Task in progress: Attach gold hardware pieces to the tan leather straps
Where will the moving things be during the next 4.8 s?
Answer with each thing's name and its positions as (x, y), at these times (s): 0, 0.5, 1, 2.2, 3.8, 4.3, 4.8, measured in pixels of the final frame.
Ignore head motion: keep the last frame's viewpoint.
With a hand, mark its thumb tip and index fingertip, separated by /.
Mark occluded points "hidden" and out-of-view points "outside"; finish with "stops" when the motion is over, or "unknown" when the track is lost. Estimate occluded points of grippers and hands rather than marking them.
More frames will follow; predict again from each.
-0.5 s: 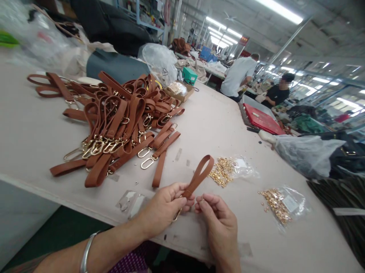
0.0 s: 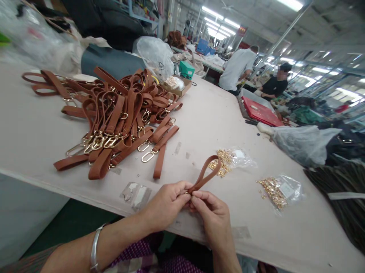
tan leather strap with gold clasp: (202, 177) (206, 182) (226, 192) (224, 187) (273, 251) hidden hidden
tan leather strap with gold clasp: (160, 162) (160, 162) (160, 162) (160, 162) (160, 162) (157, 163) (164, 175)
left hand: (193, 196)/(202, 195) (198, 201)/(203, 198) (203, 208)/(210, 199) (212, 199)/(213, 194) (232, 247)/(239, 245) (161, 156)/(155, 152) (160, 179)/(159, 179)
right hand: (193, 198)/(191, 196) (195, 201)/(196, 200) (211, 206)/(214, 207) (261, 191)/(257, 193) (257, 260)/(246, 252) unknown

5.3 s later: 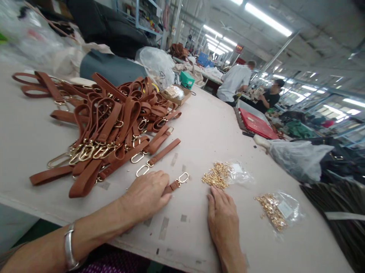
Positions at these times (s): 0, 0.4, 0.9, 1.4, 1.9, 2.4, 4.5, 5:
tan leather strap with gold clasp: (169, 189) (173, 199) (184, 225) (183, 231) (199, 237) hidden outside hidden
left hand: (167, 191)/(165, 193) (174, 206)/(183, 206) (192, 242)/(207, 241) (191, 247)/(209, 244) (206, 254)/(217, 249) unknown
right hand: (211, 197)/(210, 187) (208, 212)/(206, 209) (193, 236)/(190, 234) (194, 243)/(192, 243) (205, 245)/(209, 250) (266, 220)/(261, 211) outside outside

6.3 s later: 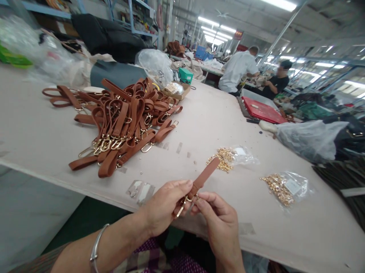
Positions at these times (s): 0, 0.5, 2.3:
tan leather strap with gold clasp: (201, 180) (203, 181) (220, 184)
left hand: (195, 181)/(199, 197) (195, 188)/(193, 211) (213, 201)/(212, 200)
right hand: (198, 199)/(195, 200) (196, 203)/(193, 203) (272, 191)/(266, 186)

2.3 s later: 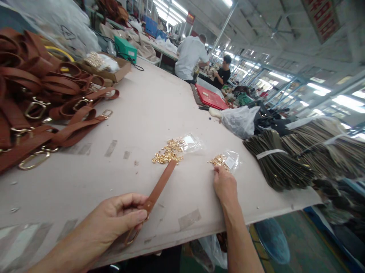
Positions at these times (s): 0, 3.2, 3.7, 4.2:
left hand: (153, 211)/(156, 207) outside outside unknown

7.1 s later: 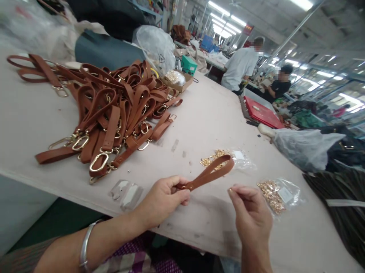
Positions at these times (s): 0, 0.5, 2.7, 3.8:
tan leather strap with gold clasp: (206, 175) (210, 181) hidden hidden
tan leather strap with gold clasp: (110, 131) (110, 131) hidden (181, 174)
left hand: (191, 192)/(194, 188) (187, 196)/(193, 199) unknown
right hand: (232, 191)/(236, 191) (197, 202)/(195, 203) (205, 184)/(207, 183) (209, 191)/(209, 195)

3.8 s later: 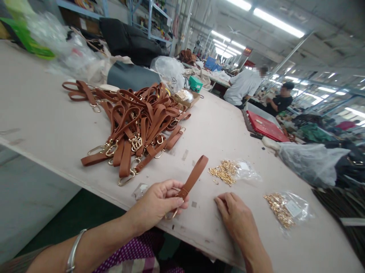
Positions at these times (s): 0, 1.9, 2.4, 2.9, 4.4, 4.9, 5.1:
tan leather strap with gold clasp: (191, 180) (213, 196) (200, 182) (191, 171) (234, 215) outside outside
tan leather strap with gold clasp: (147, 160) (147, 160) (147, 160) (147, 160) (147, 160) (157, 159) (161, 159)
left hand: (188, 201)/(185, 191) (198, 212)/(208, 207) unknown
right hand: (217, 198)/(217, 202) (203, 207)/(202, 212) (268, 198)/(264, 191) (265, 192)/(260, 188) (207, 222)/(203, 220) outside outside

